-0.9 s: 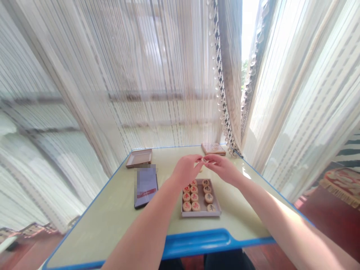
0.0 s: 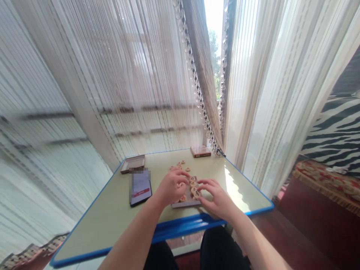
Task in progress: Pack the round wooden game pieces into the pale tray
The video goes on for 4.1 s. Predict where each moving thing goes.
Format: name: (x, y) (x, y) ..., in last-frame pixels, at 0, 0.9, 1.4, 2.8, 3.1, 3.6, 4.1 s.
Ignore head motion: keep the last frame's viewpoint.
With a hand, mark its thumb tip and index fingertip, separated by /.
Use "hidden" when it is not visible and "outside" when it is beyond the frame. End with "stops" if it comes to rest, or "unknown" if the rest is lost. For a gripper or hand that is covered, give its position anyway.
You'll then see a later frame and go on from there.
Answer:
left hand: (183, 185)/(190, 190) (192, 203)/(199, 204) (188, 197)/(196, 199) (176, 168)/(182, 165) (179, 168)/(182, 166) (182, 165)/(180, 166) (186, 164)/(185, 165)
right hand: (200, 198)/(197, 192) (200, 201)/(197, 196) (200, 201)/(198, 196) (186, 168)/(183, 169) (187, 167)/(185, 166) stops

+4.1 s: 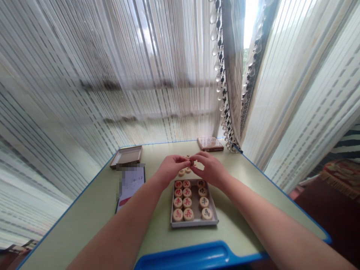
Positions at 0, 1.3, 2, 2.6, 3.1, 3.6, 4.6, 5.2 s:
round wooden game piece: (190, 161) (191, 177) (193, 182) (194, 186) stops
round wooden game piece: hidden hidden hidden hidden hidden hidden (185, 165) (192, 160)
left hand: (193, 163)/(191, 163) (186, 174)/(191, 172) (187, 175)/(191, 173) (187, 174)/(191, 173) (187, 175)/(192, 174) (177, 166)/(183, 158) (181, 167)/(190, 164) (191, 164)/(192, 162)
right hand: (192, 167)/(188, 161) (195, 187)/(192, 181) (196, 187)/(197, 183) (197, 187)/(194, 185) (199, 171)/(197, 170) (191, 161)/(187, 159) (194, 166)/(193, 161) (192, 161)/(191, 157)

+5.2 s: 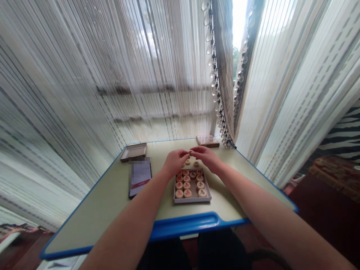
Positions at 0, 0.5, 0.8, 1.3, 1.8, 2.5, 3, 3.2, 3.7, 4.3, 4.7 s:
round wooden game piece: (190, 153) (190, 152) (190, 152) (191, 152) (191, 153) (192, 156) (191, 170) (191, 172) stops
left hand: (190, 156)/(190, 155) (190, 153)/(189, 155) (190, 153)/(189, 155) (192, 153)/(191, 153) (193, 153)/(193, 152) (193, 156)/(192, 157) (184, 169)/(190, 169) (186, 172)/(192, 173) (187, 173)/(194, 175) (186, 170)/(188, 170) (187, 172)/(189, 172)
right hand: (190, 153)/(190, 151) (190, 156)/(189, 150) (191, 156)/(189, 150) (189, 157)/(192, 152) (191, 160)/(190, 153) (193, 160)/(192, 156) (193, 176)/(193, 172) (194, 176)/(194, 171) (194, 176)/(194, 173) (195, 168)/(195, 168) (195, 166)/(195, 167)

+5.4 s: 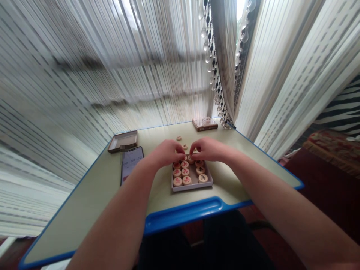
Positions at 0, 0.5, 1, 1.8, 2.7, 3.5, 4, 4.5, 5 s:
left hand: (184, 156)/(184, 157) (184, 157)/(184, 158) (184, 156)/(183, 157) (170, 147)/(177, 143) (176, 148)/(179, 147) (168, 146)/(175, 143) (176, 140)/(179, 135) (175, 143)/(177, 144) (175, 144)/(176, 141)
right hand: (193, 158)/(191, 156) (193, 158)/(190, 157) (193, 153)/(191, 154) (191, 145)/(186, 145) (194, 149)/(189, 147) (190, 150)/(188, 145) (188, 150)/(186, 146) stops

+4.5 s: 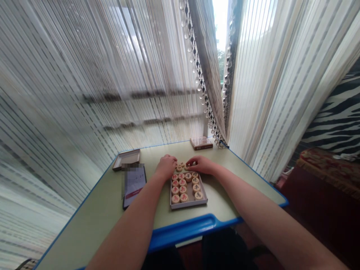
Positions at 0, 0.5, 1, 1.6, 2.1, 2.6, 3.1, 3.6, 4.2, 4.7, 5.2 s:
round wooden game piece: (175, 160) (175, 161) (183, 162) (184, 159) (185, 172) (187, 182) (189, 184) (190, 188) (190, 186) stops
left hand: (175, 162)/(177, 162) (175, 163)/(176, 160) (184, 164)/(183, 159) (185, 162)/(186, 156) (183, 172)/(183, 172) (184, 183)/(188, 184) (184, 181)/(187, 183) (181, 174)/(182, 176) (181, 172)/(183, 174) stops
right hand: (188, 169)/(186, 166) (188, 169)/(186, 166) (186, 165)/(184, 161) (186, 162)/(184, 158) (190, 181)/(188, 175) (192, 189)/(191, 186) (193, 190)/(193, 187) (199, 190)/(192, 193) (197, 186)/(190, 189) (197, 183)/(191, 186) (195, 183)/(192, 185)

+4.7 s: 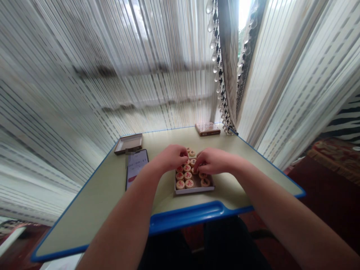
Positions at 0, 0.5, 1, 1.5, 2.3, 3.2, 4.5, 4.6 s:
round wooden game piece: hidden hidden hidden hidden hidden (182, 149) (193, 145) (194, 151)
left hand: (186, 159)/(187, 161) (188, 158)/(187, 160) (188, 158)/(187, 161) (185, 154)/(187, 155) (184, 154)/(187, 155) (178, 150)/(186, 147) (194, 150)/(193, 147) (195, 153)/(194, 150)
right hand: (202, 169)/(195, 172) (199, 169)/(196, 171) (201, 168)/(195, 170) (202, 152)/(196, 152) (200, 158)/(195, 160) (195, 152)/(193, 149) (195, 149)/(193, 145) (197, 153)/(195, 148)

